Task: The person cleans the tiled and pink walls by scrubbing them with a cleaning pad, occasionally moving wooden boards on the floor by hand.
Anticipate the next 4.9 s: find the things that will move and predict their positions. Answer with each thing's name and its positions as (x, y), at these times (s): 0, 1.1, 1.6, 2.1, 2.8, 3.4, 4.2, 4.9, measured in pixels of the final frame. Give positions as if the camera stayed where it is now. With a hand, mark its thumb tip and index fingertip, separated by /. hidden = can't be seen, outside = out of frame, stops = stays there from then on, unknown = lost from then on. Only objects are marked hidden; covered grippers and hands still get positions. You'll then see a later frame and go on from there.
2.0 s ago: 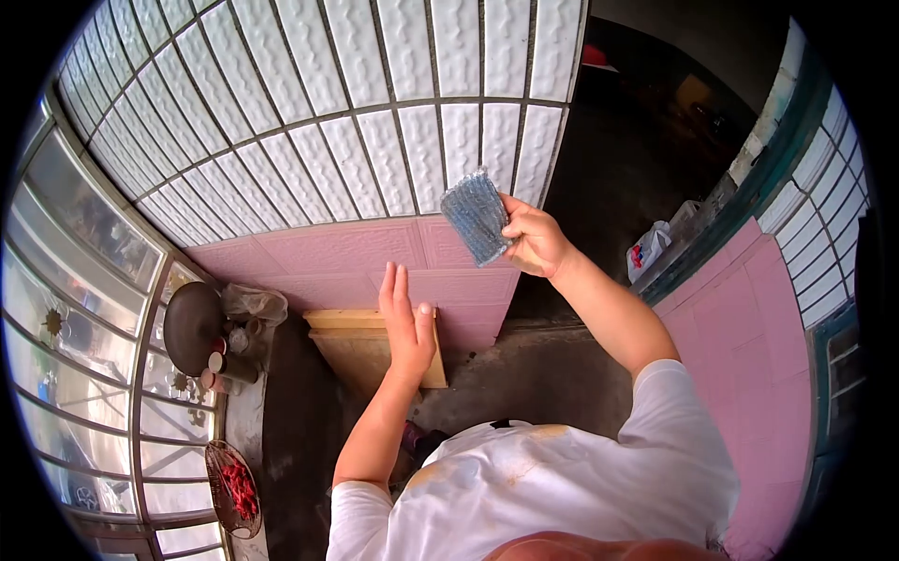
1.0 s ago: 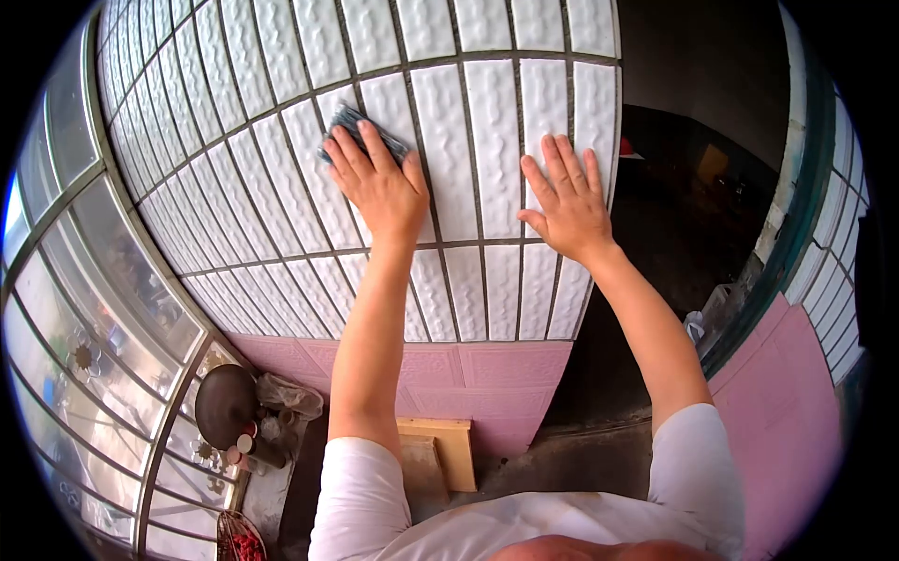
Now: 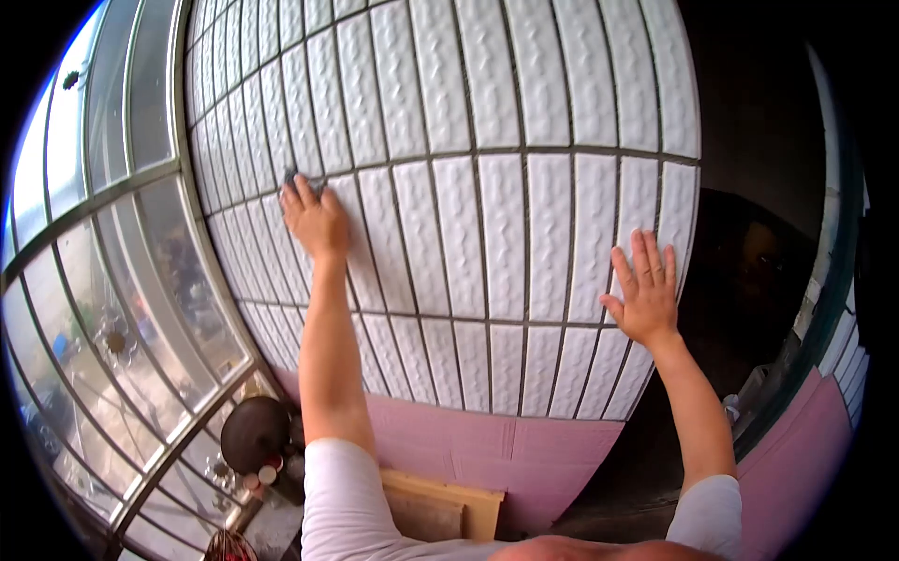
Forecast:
blue-gray cleaning pad: (303, 188) (297, 60) outside (678, 122) outside (211, 86) outside (276, 78)
left hand: (327, 189)/(298, 176) (321, 43)/(291, 45) outside (691, 190)/(710, 153) outside (210, 102)/(201, 95) (433, 8)/outside (272, 89)/(259, 70)
right hand: (605, 296)/(616, 248) (601, 308)/(617, 259) (605, 309)/(620, 259) (612, 322)/(622, 283) (586, 339)/(602, 304) stops

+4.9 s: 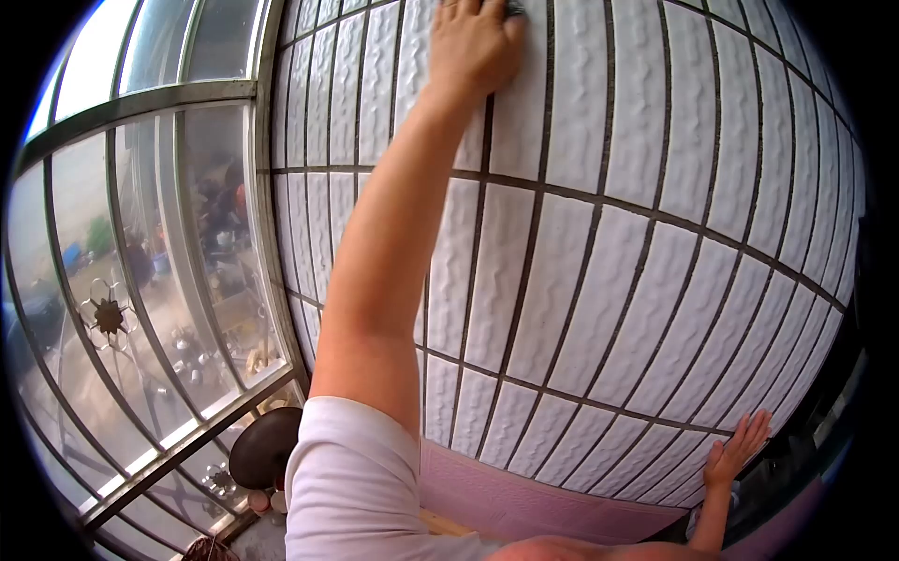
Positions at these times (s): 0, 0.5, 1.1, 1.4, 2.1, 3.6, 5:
blue-gray cleaning pad: (489, 7) (290, 85) (760, 176) (623, 129) (387, 134) (288, 171) (300, 295)
left hand: (480, 17)/outside (307, 93)/(294, 75) (762, 257)/(781, 217) (592, 174)/(600, 113) (439, 169)/(431, 125) (301, 196)/(285, 177) (316, 306)/(300, 289)

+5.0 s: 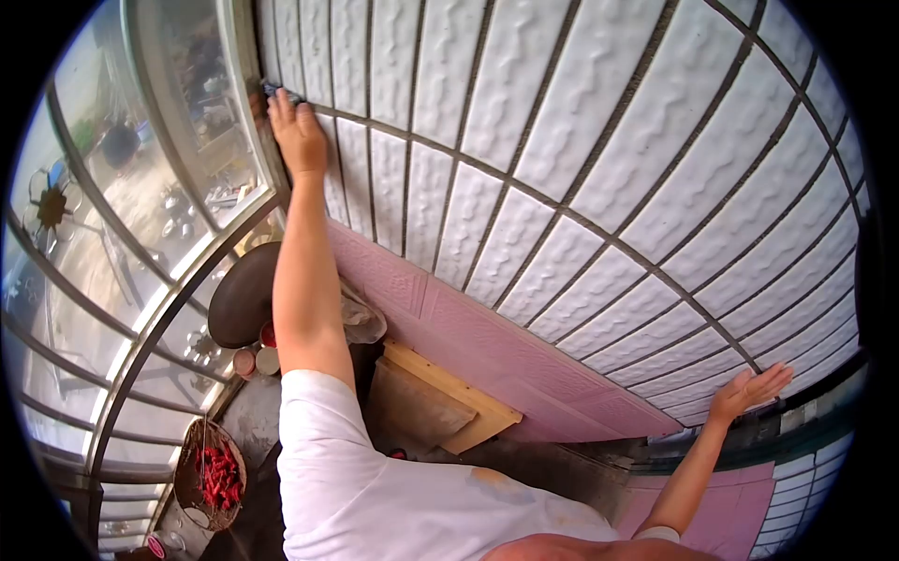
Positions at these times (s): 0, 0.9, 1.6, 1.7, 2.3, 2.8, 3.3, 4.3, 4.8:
blue-gray cleaning pad: (282, 97) (742, 341) (799, 365) (741, 392) hidden (697, 392) hidden (654, 383) (810, 262)
left hand: (302, 107)/(283, 90) (725, 369)/(755, 356) (773, 390)/(797, 385) (714, 413)/(737, 406) unknown
right hand: (751, 370)/(782, 362) (690, 475)/(718, 459) (661, 532)/(680, 521) (656, 534)/(675, 524) (641, 545)/(660, 536) (634, 533)/(650, 523) (631, 536)/(647, 528) (616, 529)/(629, 517) (617, 523)/(630, 512)

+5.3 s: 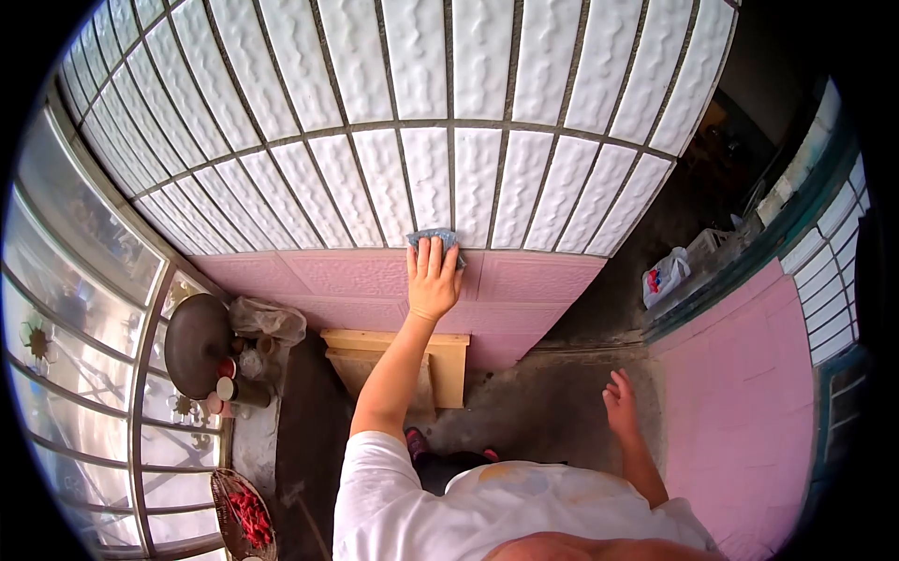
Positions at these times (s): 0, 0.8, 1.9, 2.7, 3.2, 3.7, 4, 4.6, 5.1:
blue-gray cleaning pad: (435, 247) (379, 176) (154, 210) (163, 229) (239, 255) (315, 253) (189, 253) (308, 256) (530, 257)
left hand: (459, 267)/(452, 241) (415, 204)/(404, 170) (171, 208)/(150, 205) (181, 227)/(161, 223) (260, 252)/(234, 251) (346, 252)/(309, 246) (203, 245)/(187, 251) (336, 253)/(301, 249) (574, 267)/(535, 251)
right hand: (606, 392)/(612, 372) (591, 394)/(598, 375) (623, 275)/(646, 260) (609, 207)/(656, 206) (609, 207)/(658, 207) (612, 216)/(649, 200) (612, 204)/(657, 203) (607, 211)/(650, 209) (673, 305)/(688, 274)

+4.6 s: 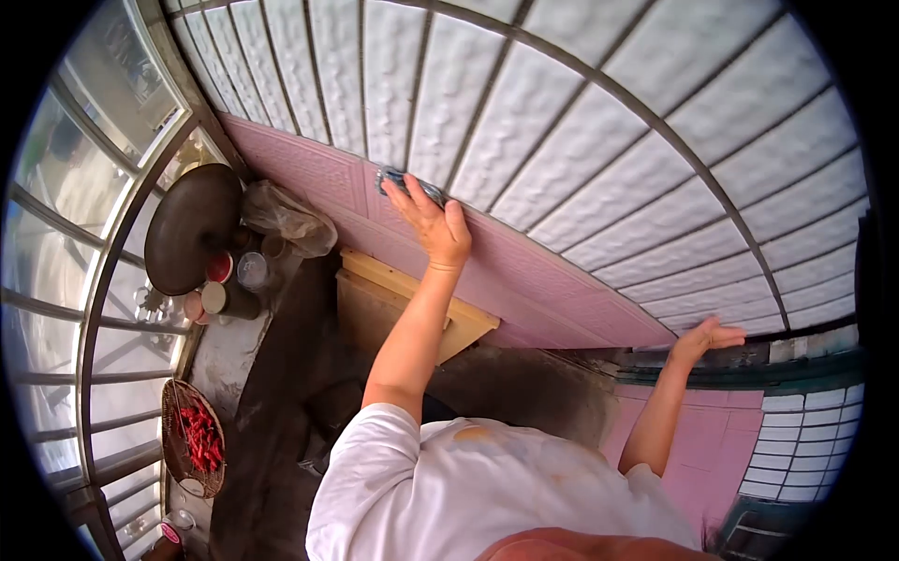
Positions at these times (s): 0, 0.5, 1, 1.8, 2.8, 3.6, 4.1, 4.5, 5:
blue-gray cleaning pad: (410, 188) (632, 307) (589, 226) (613, 300) (319, 187) (323, 203) (566, 326) (583, 324) (422, 208)
left hand: (451, 202)/(405, 175) (656, 334)/(641, 307) (619, 239)/(580, 207) (635, 317)/(616, 292) (336, 181)/(313, 182) (344, 201)/(320, 200) (591, 333)/(561, 323) (607, 327)/(576, 317) (446, 205)/(403, 196)
right hand: (716, 317)/(738, 331) (705, 411)/(726, 393) (677, 435)/(693, 421) (658, 447)/(670, 438) (728, 339)/(716, 317) (729, 343)/(715, 324) (725, 352)/(714, 324) (729, 383)/(727, 360) (727, 340)/(718, 312)

